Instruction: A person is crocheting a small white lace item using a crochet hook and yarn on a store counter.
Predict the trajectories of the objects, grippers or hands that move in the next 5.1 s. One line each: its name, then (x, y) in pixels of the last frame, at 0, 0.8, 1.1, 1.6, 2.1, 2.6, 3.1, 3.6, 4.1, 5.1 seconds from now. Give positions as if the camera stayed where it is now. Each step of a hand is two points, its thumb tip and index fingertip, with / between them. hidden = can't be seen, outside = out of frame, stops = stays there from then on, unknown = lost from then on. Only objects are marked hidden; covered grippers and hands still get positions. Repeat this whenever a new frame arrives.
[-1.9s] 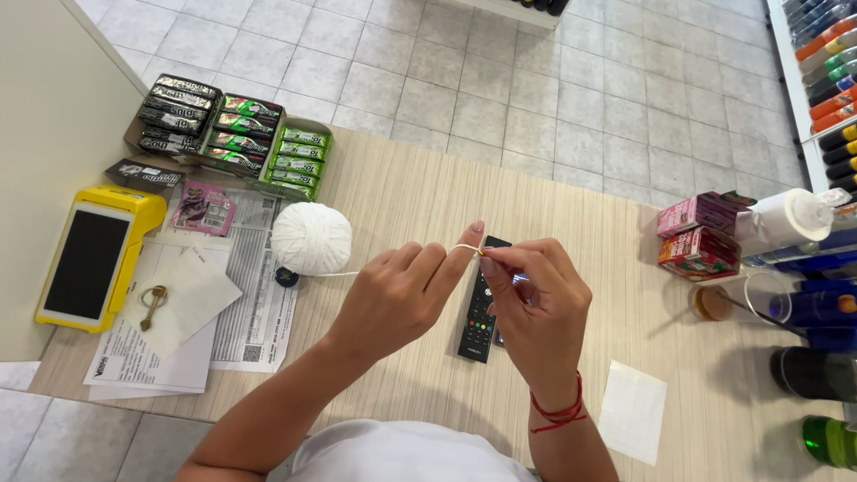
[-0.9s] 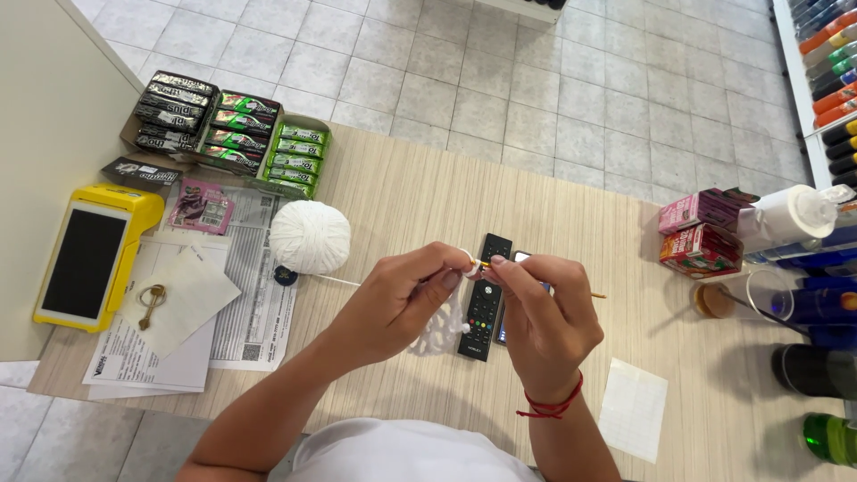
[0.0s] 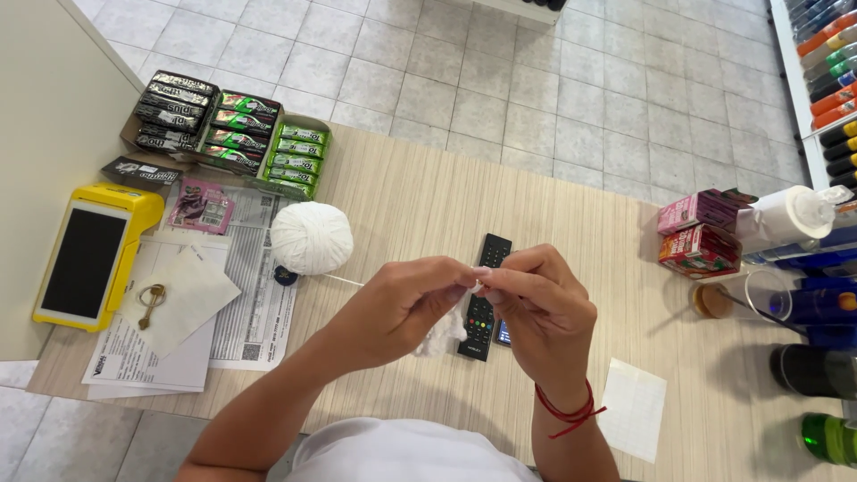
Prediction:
white yarn ball: (311, 238) (311, 238) (311, 238) (311, 238) (311, 238) (311, 238) (311, 238) (311, 238) (266, 236) (210, 246)
gold crochet hook: hidden (489, 270) (493, 254) (487, 264) (536, 274) (469, 276) (464, 267) (476, 254) (523, 270) (546, 295)
white crocheted lace piece: (443, 331) (447, 271) (449, 251) (441, 322) (427, 323) (420, 322) (424, 262) (428, 258) (462, 262) (473, 292)
left hand: (464, 282)/(486, 290) (450, 253)/(477, 241) (447, 253)/(480, 235) (449, 286)/(478, 266) (439, 277)/(469, 274) (435, 283)/(458, 288) (434, 262)/(452, 255) (441, 251)/(467, 239) (501, 268)/(496, 269) (456, 287)/(476, 302)
right hand: (490, 280)/(476, 277) (496, 271)/(494, 269) (497, 261)/(499, 256) (490, 261)/(491, 255) (493, 260)/(489, 263) (477, 268)/(468, 269) (474, 265)/(469, 266) (490, 255)/(485, 256) (533, 268)/(533, 270) (502, 275)/(502, 275)

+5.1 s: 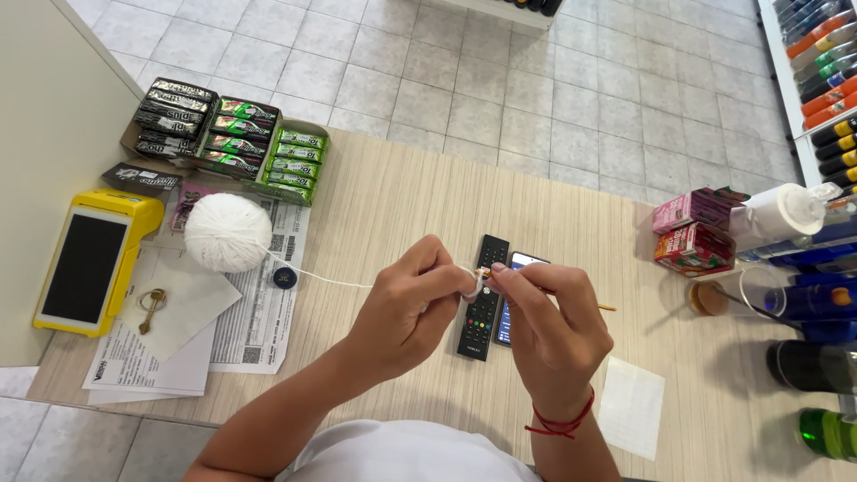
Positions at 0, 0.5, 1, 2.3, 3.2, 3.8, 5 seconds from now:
gold crochet hook: (542, 289) (481, 278) (481, 276) (492, 267) (551, 289) (480, 289) (472, 279)
white crocheted lace piece: (471, 288) hidden hidden (447, 299) (395, 344) (401, 351) (446, 302)
left hand: (454, 283)/(474, 298) (445, 283)/(467, 289) (444, 294)/(485, 268) (447, 289)/(479, 248) (425, 316)/(473, 286) (436, 329)/(478, 293) (437, 310)/(474, 274)
right hand: (499, 271)/(499, 271) (488, 284)/(493, 276) (487, 284)/(492, 278) (492, 275)/(496, 259) (501, 276)/(493, 277) (493, 284)/(482, 276) (479, 282)/(475, 276)

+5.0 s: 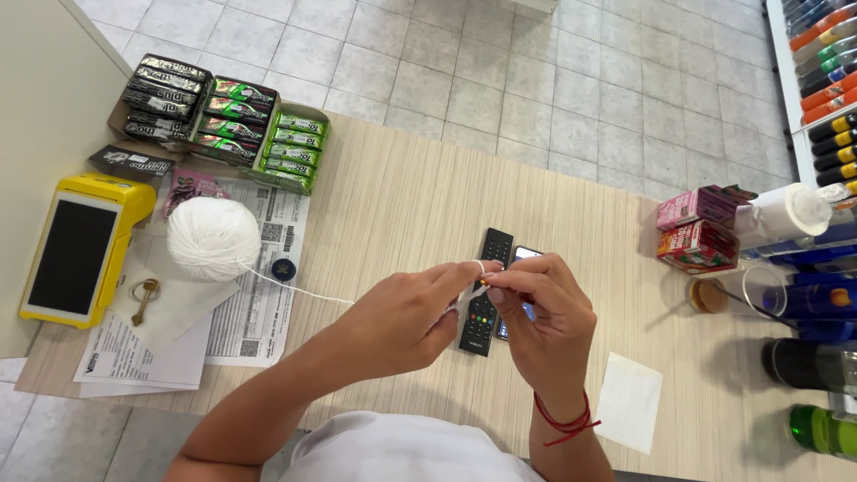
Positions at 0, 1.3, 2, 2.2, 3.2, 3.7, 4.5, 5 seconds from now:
gold crochet hook: (487, 283) (540, 282) (538, 295) (497, 318) (512, 313) (507, 292) (509, 282) (509, 283)
white crocheted lace piece: (458, 304) (430, 355) (384, 370) (388, 375) (455, 350) (470, 319) (492, 295) (488, 297)
left hand: (449, 313)/(488, 275) (466, 329)/(500, 272) (423, 348)/(491, 335) (422, 357)/(483, 343) (464, 314)/(470, 326) (474, 291)/(470, 289) (482, 301)/(482, 292) (484, 303)/(475, 296)
right hand: (495, 286)/(491, 280) (519, 269)/(514, 269) (517, 294)/(506, 305) (513, 301)/(502, 315) (514, 314)/(506, 303) (511, 306)/(503, 290) (514, 297)/(509, 282) (511, 294)/(506, 276)

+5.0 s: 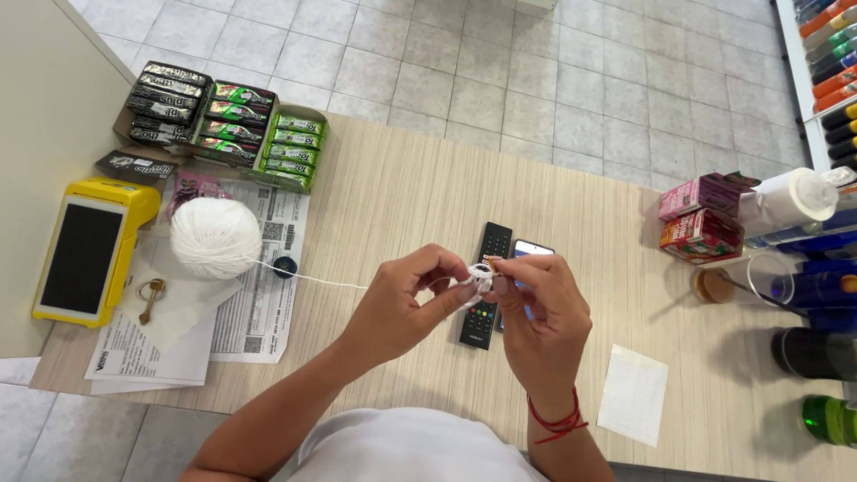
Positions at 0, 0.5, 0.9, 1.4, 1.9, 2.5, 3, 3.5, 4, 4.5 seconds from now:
gold crochet hook: (495, 269) (495, 262) (500, 261) (502, 262) (542, 288) (531, 298) (484, 269) (489, 276) (538, 296) (534, 287)
white crocheted lace piece: (477, 284) (480, 289) (480, 289) (482, 289) (459, 297) (459, 293) (463, 282) (452, 281) (454, 284) (457, 288)
right hand: (498, 280)/(493, 262) (502, 271)/(499, 261) (502, 271)/(501, 260) (507, 272)/(506, 261) (518, 286)/(493, 283) (508, 282)/(476, 270) (490, 276)/(493, 271) (497, 281)/(497, 278) (515, 284)/(491, 281) (509, 280)/(479, 276)

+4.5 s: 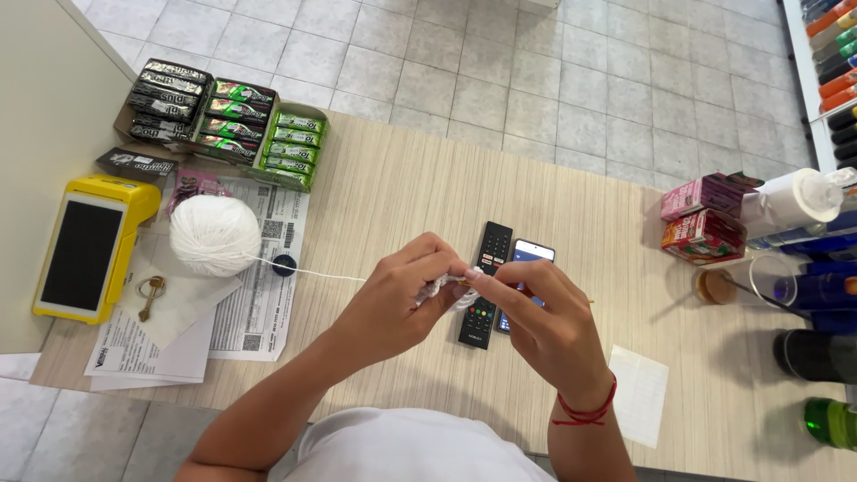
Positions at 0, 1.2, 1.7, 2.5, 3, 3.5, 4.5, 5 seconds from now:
gold crochet hook: (530, 288) (508, 274) (468, 267) (465, 264) (501, 277) (505, 276) (527, 285) (521, 287)
white crocheted lace piece: (453, 288) (438, 280) (426, 285) (429, 281) (421, 277) (405, 276) (403, 316) (412, 319)
left hand: (465, 287)/(471, 284) (460, 272)/(469, 255) (455, 267)/(458, 252) (438, 270)/(452, 254) (437, 273)/(447, 257) (439, 270)/(434, 265) (437, 332)/(427, 332) (441, 342)/(432, 342)
right hand: (506, 280)/(475, 276) (472, 265)/(465, 263) (475, 266)/(466, 265) (475, 272)/(471, 262) (478, 263)/(462, 263) (484, 265)/(463, 265) (477, 302)/(468, 317) (490, 300)/(477, 318)

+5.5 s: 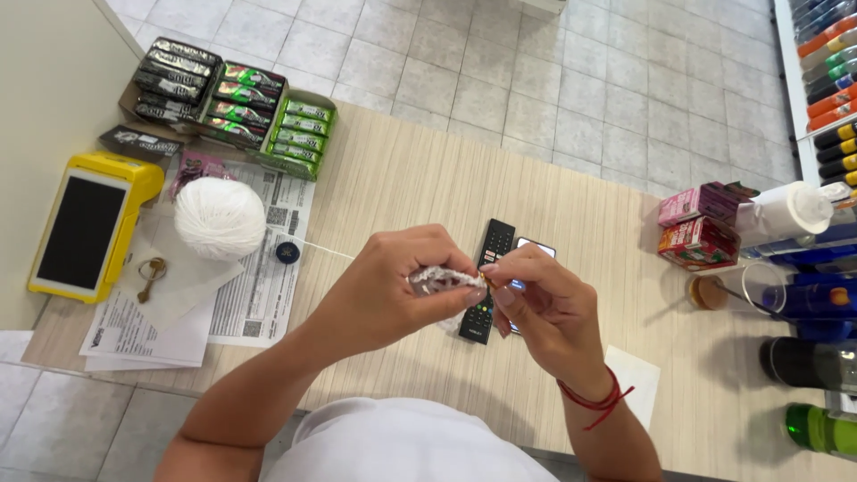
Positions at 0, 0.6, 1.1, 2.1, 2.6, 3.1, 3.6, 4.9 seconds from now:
gold crochet hook: (487, 277) (483, 277) (487, 258) (474, 257) (483, 250) (478, 256) (473, 259) (541, 283)
white crocheted lace piece: (442, 281) (437, 281) (437, 274) (440, 265) (456, 262) (448, 265) (449, 271) (428, 290)
left hand: (476, 295)/(478, 284) (472, 291)/(470, 279) (446, 253)/(456, 251) (443, 247)/(469, 243) (450, 242)/(471, 250) (456, 245)/(469, 248) (469, 256)/(471, 253) (452, 289)/(449, 295)
right hand: (501, 288)/(484, 277) (495, 287)/(477, 266) (501, 264)/(487, 255) (487, 263)/(477, 259) (494, 258)/(483, 257) (493, 262)/(482, 256) (480, 261)/(475, 257) (523, 277)/(484, 280)

